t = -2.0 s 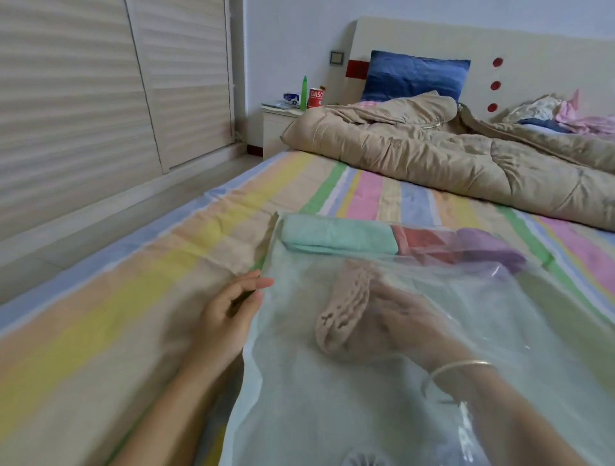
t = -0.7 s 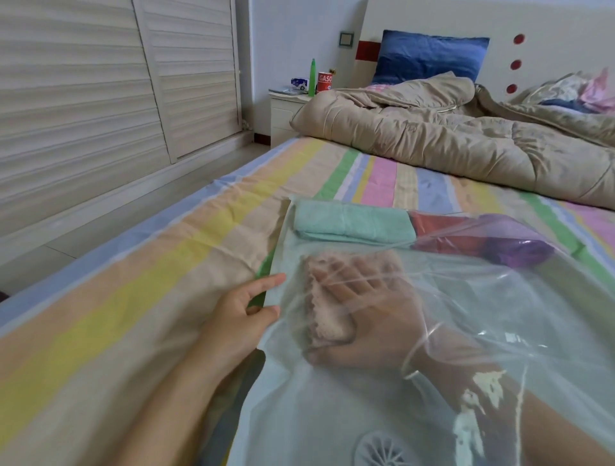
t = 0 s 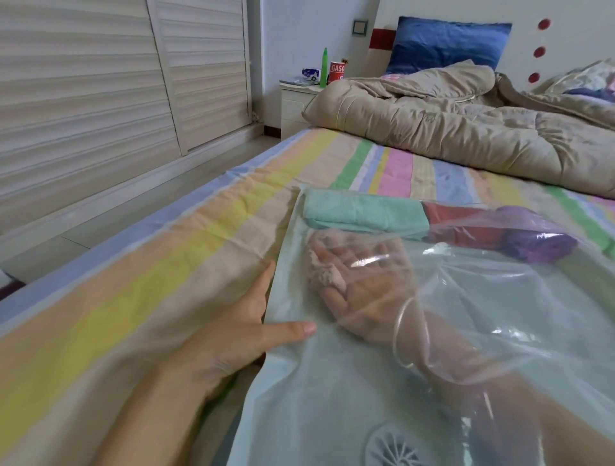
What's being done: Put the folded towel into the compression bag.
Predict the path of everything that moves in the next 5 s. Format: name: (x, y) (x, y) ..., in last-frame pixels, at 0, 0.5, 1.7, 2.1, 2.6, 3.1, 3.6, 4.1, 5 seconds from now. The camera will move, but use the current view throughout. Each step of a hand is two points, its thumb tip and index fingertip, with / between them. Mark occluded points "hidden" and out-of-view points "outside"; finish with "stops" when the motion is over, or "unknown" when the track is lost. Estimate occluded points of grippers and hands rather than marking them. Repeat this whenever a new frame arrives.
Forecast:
beige towel: (354, 261) (345, 251) (337, 256) stops
left hand: (320, 328)/(302, 253) (315, 320)/(307, 254) (306, 357)/(265, 263) unknown
right hand: (321, 278)/(315, 236) (302, 263)/(299, 246) (357, 368)/(363, 299) unknown

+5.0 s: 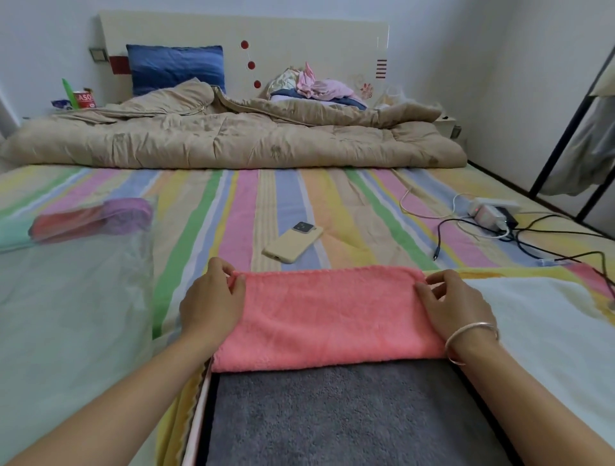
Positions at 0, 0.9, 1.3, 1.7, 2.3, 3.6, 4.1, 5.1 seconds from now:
coral pink towel: (332, 319) (327, 304) (305, 305) (295, 306) (367, 345) (44, 455) outside outside
clear compression bag: (67, 331) (67, 331) (67, 331) (67, 331) (67, 331) (67, 331) (67, 331) outside
left hand: (238, 271)/(230, 272) (258, 283)/(281, 285) (252, 287)/(251, 300) (241, 303)/(234, 286) (318, 365)/(324, 314) outside outside outside
right hand: (417, 280)/(426, 282) (339, 334)/(335, 302) (280, 397)/(270, 376) (312, 338)/(297, 321) (367, 344)/(369, 347) outside outside outside

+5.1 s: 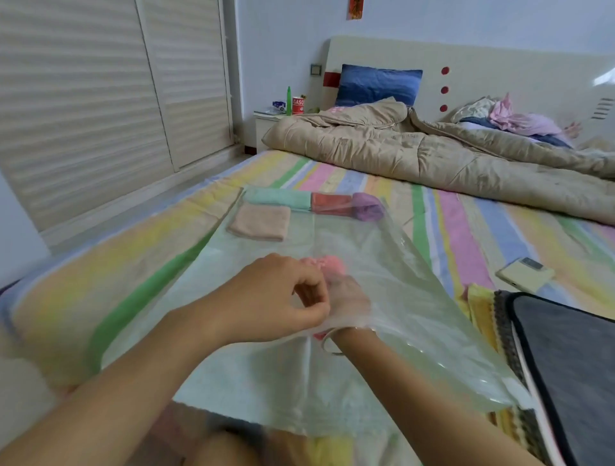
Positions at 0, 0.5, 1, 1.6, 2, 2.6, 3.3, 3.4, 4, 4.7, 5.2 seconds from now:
coral pink towel: (327, 283) (318, 220) (312, 225) (314, 222) stops
gray and purple black-edged towel: (572, 370) (572, 370) (572, 370) (572, 370) (572, 370) (572, 370) outside outside (612, 374) (582, 362) (592, 358)
clear compression bag: (307, 303) (300, 281) stops
left hand: (332, 302)/(329, 312) (263, 223)/(268, 212) (273, 213)/(269, 202) (274, 221)/(273, 206) (278, 208)/(278, 211) (462, 309)/(467, 309) outside/(597, 458) (599, 440)/(590, 433) (541, 310)/(536, 323) (514, 295)/(513, 283) outside
right hand: (304, 301)/(307, 285) (298, 221)/(303, 217) (302, 233)/(308, 219) unknown

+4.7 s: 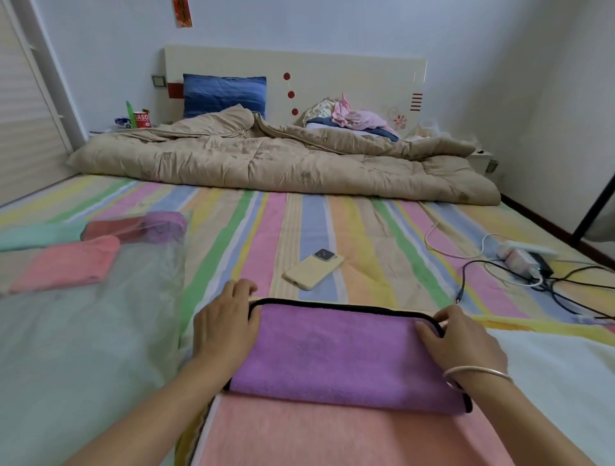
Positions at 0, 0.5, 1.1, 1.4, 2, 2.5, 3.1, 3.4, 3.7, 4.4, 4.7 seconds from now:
gray and purple black-edged towel: (344, 354) (344, 354) (287, 349) (287, 347) (339, 410) (324, 397) outside outside outside (125, 276) (101, 292)
clear compression bag: (86, 336) (86, 336) (86, 336) (86, 336) (86, 336) (86, 336) (86, 336) (51, 350) (20, 364) (61, 351) (61, 351)
left hand: (256, 307)/(253, 293) (367, 384)/(367, 342) (267, 315)/(265, 319) (268, 316)/(259, 303) (305, 397)/(324, 390) (152, 435)/(173, 429) outside outside outside outside outside/(10, 298)
right hand: (417, 321)/(434, 323) (412, 337)/(425, 342) (275, 336)/(279, 317) (311, 341)/(341, 309) (366, 398)/(342, 395) (329, 417)/(332, 398) outside outside outside (99, 275)/(132, 274) (52, 332)/(106, 300)

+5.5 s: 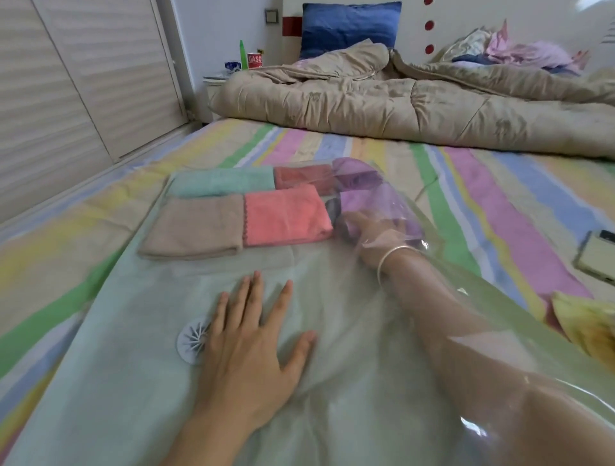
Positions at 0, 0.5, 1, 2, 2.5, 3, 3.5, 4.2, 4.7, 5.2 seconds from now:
gray and purple black-edged towel: (375, 213) (364, 200) (364, 206) stops
right hand: (339, 230)/(329, 226) (303, 242)/(335, 222) (340, 245)/(341, 226) unknown

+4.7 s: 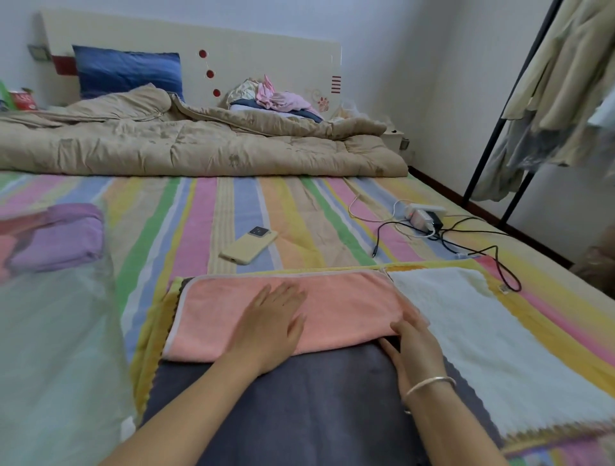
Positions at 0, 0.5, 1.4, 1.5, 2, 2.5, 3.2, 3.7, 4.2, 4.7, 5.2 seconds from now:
peach white-edged towel: (288, 314) (252, 311) (236, 314) (237, 315) (246, 316) (247, 317) (272, 318) (231, 322) (233, 323) (236, 323) (169, 338)
left hand: (303, 311)/(308, 285) (199, 285)/(216, 293) (199, 297)/(193, 287) (194, 295)/(184, 281) (241, 310)/(231, 274) (231, 309)/(221, 274) (295, 311)/(289, 281) (194, 303)/(208, 302) (227, 298)/(217, 294) (233, 290)/(226, 299) (162, 299)/(170, 303)
right hand: (390, 323)/(395, 304) (202, 369)/(206, 327) (286, 308)/(283, 284) (293, 300)/(299, 282) (264, 296)/(278, 268) (291, 294)/(296, 295) (304, 287)/(303, 282) (201, 318)/(213, 304) (236, 308)/(236, 278) (227, 324)/(241, 285) (167, 322)/(207, 298)

